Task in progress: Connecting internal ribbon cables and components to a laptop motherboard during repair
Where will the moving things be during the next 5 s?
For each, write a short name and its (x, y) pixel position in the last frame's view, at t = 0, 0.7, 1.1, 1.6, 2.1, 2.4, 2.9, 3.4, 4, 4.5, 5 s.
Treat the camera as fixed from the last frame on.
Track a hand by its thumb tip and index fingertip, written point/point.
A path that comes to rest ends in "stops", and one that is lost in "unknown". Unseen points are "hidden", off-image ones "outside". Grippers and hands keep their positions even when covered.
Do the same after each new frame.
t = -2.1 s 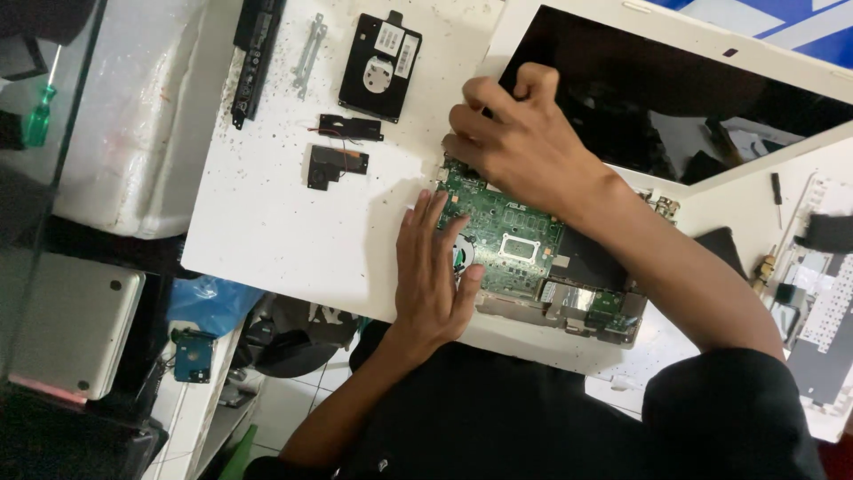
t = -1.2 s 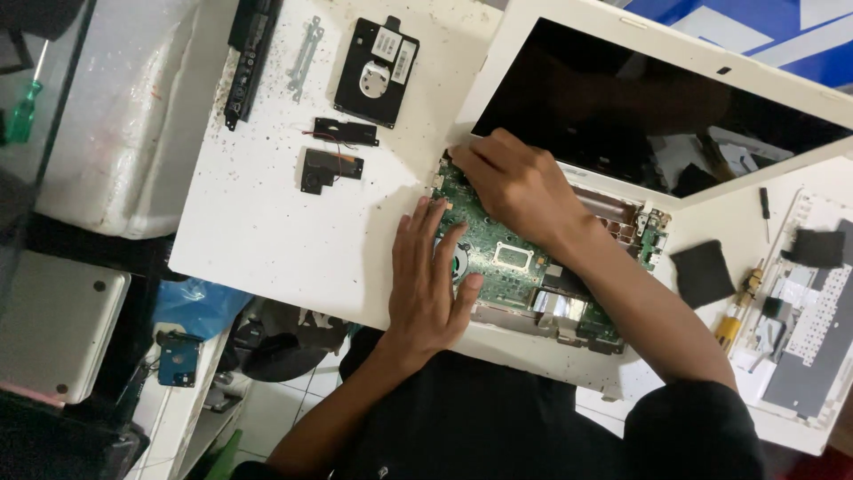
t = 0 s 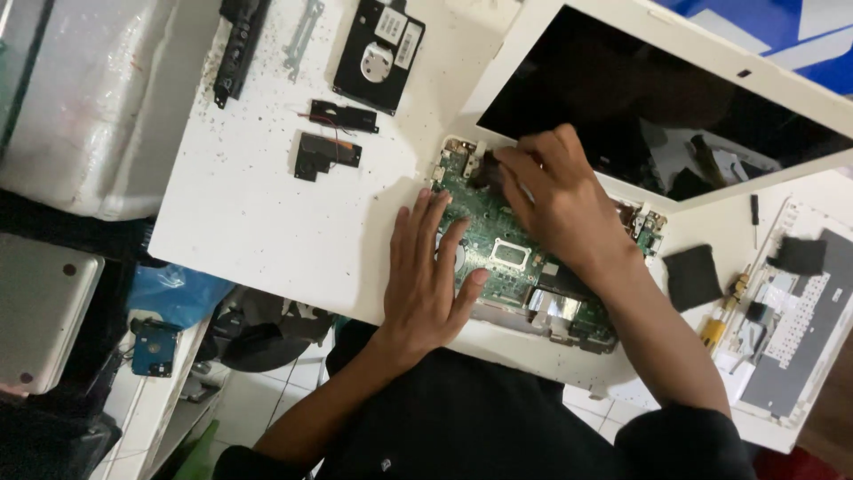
small black cleaning brush: (490, 165) (494, 181) (492, 180) (493, 182) (477, 173) (480, 179) (477, 178) (475, 177) (473, 176) (483, 177) (486, 165)
left hand: (485, 273)/(468, 220) (475, 169)/(473, 163) (466, 161)/(463, 156) (467, 163)/(466, 157) (464, 165)/(467, 160) (464, 167)/(467, 158) (464, 167)/(466, 157) (464, 166)/(468, 155) (462, 168)/(465, 159) (462, 167)/(468, 157) (466, 166)/(469, 153)
right hand: (494, 167)/(490, 159) (505, 194)/(501, 186) (500, 186)/(495, 181) (496, 190)/(496, 177) (493, 188)/(491, 183) (488, 189)/(487, 176) (483, 194)/(482, 181) (480, 188)/(478, 174) (507, 194)/(490, 186) (497, 191)/(486, 185) (481, 177)/(491, 175)

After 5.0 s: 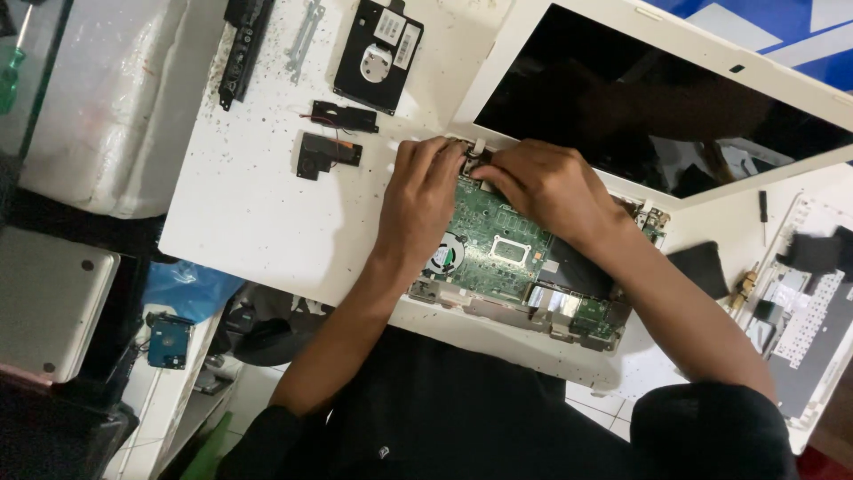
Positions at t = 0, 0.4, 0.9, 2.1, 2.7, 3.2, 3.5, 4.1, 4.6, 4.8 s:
small black cleaning brush: (480, 161) (486, 166) (530, 154) (635, 254) (630, 241) (595, 238) (634, 266) (629, 293) (604, 296) (595, 290)
left hand: (461, 163)/(463, 150) (463, 162)/(465, 152) (471, 169)/(475, 156) (580, 257)/(580, 224) (579, 257)/(580, 222) (572, 254)/(582, 219) (599, 265)/(617, 259) (616, 295)/(621, 291) (591, 290)/(593, 294) (589, 279)/(590, 291)
right hand: (475, 173)/(485, 172) (492, 178)/(486, 179) (541, 180)/(536, 176) (622, 245)/(624, 246) (617, 238)/(623, 228) (600, 234)/(607, 226) (624, 274)/(612, 269) (626, 295)/(626, 283) (623, 290)/(616, 280) (609, 282)/(608, 271)

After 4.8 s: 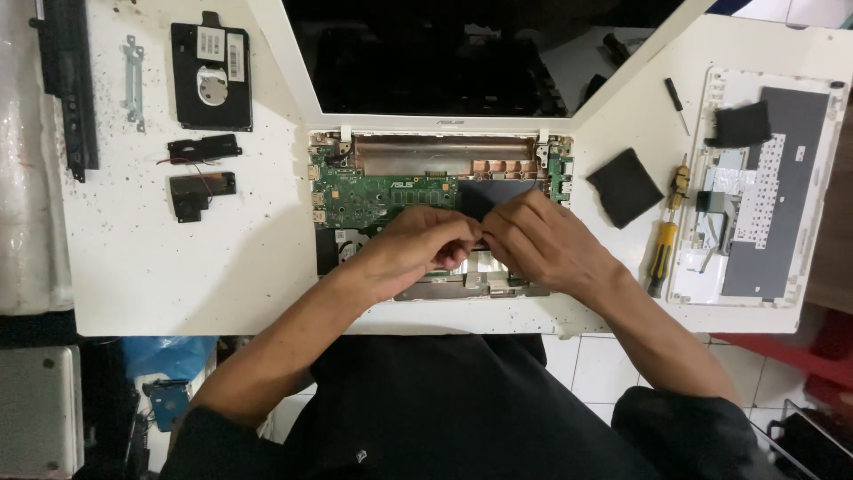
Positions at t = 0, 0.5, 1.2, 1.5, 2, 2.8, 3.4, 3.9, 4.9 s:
small black cleaning brush: (481, 241) (471, 170) (458, 173) (460, 175) (465, 175) (460, 180) (466, 176) (467, 176) (470, 168)
left hand: (477, 231)/(484, 243) (450, 164)/(451, 151) (453, 180)/(444, 179) (455, 179)/(440, 182) (452, 180)/(445, 180) stops
right hand: (487, 230)/(482, 219) (470, 179)/(482, 176) (492, 186)/(470, 166) (486, 180)/(473, 168) (467, 184)/(467, 169) (465, 177)/(461, 173) (477, 175)/(478, 174) (480, 169)/(484, 164) (485, 162)/(484, 162)

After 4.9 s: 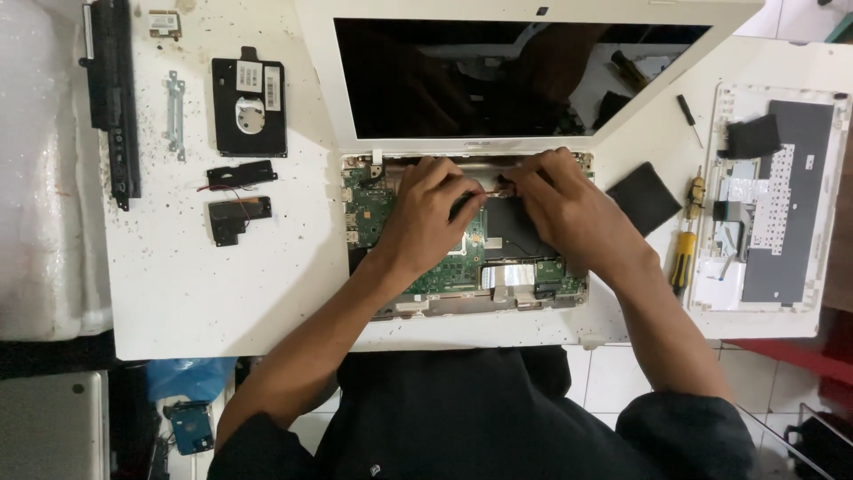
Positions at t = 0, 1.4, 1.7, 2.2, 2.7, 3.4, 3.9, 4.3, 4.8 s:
small black cleaning brush: (501, 188) (508, 189) (505, 193) (503, 201) (527, 214) (529, 233) (520, 251) (522, 259) (527, 247)
left hand: (482, 199)/(477, 197) (483, 200)/(475, 198) (483, 202)/(475, 200) (480, 204)/(474, 201) (499, 222)/(507, 198) (516, 242)/(520, 231) (517, 253)/(517, 255) (519, 262)/(519, 258) (519, 249)/(519, 243)
right hand: (517, 182)/(516, 182) (512, 186)/(515, 175) (507, 188)/(513, 183) (503, 199)/(512, 192) (508, 224)/(509, 216) (525, 237)/(526, 225) (526, 250)/(527, 240) (526, 259)/(527, 253) (522, 251)/(529, 242)

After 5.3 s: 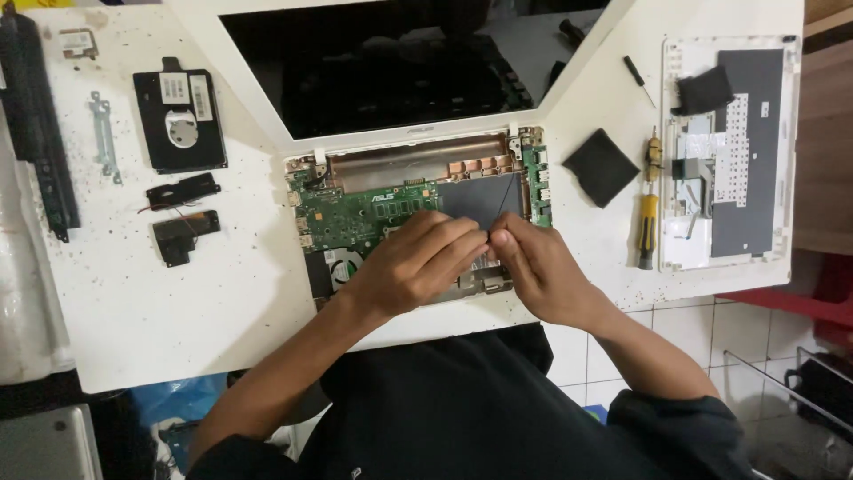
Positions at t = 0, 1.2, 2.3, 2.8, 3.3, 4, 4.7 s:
small black cleaning brush: (489, 239) (513, 168) (505, 158) (501, 155) (486, 165) (415, 248) (311, 330)
left hand: (478, 244)/(483, 236) (479, 206)/(483, 201) (455, 168)/(459, 155) (450, 172)/(457, 150) (436, 169)/(445, 147) (316, 219)/(337, 198) (211, 313)/(222, 287)
right hand: (501, 231)/(488, 256) (514, 167)/(512, 159) (510, 158)/(499, 163) (511, 152)/(498, 164) (486, 156)/(482, 158) (402, 244)/(397, 238) (308, 347)/(313, 334)

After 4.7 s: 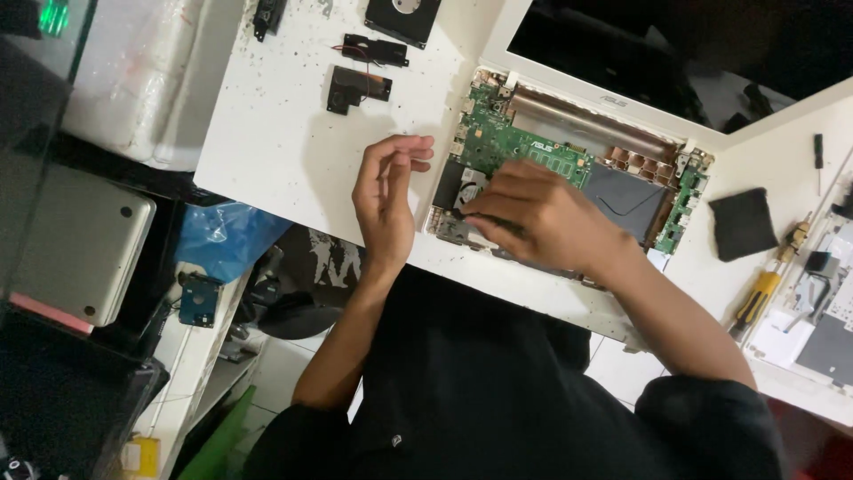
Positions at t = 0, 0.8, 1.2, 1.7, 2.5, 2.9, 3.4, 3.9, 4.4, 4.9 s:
small black cleaning brush: (467, 216) (442, 213) (425, 240) (447, 244) (479, 249) (494, 240) (539, 247) (578, 266) (611, 269) (653, 292)
left hand: (399, 152)/(414, 137) (397, 148)/(413, 139) (395, 153)/(420, 147) (428, 205)/(454, 176) (440, 221)/(468, 191) (453, 229)/(473, 196) (472, 243)/(484, 208) (540, 301)/(554, 217) (564, 310)/(611, 221) (592, 244)/(606, 242)
right hand: (460, 229)/(462, 223) (435, 232)/(431, 226) (429, 235)/(429, 233) (447, 245)/(445, 243) (486, 243)/(479, 251) (492, 260)/(489, 258) (533, 254)/(527, 256) (566, 269)/(573, 271) (605, 283)/(598, 276) (645, 303)/(640, 297)

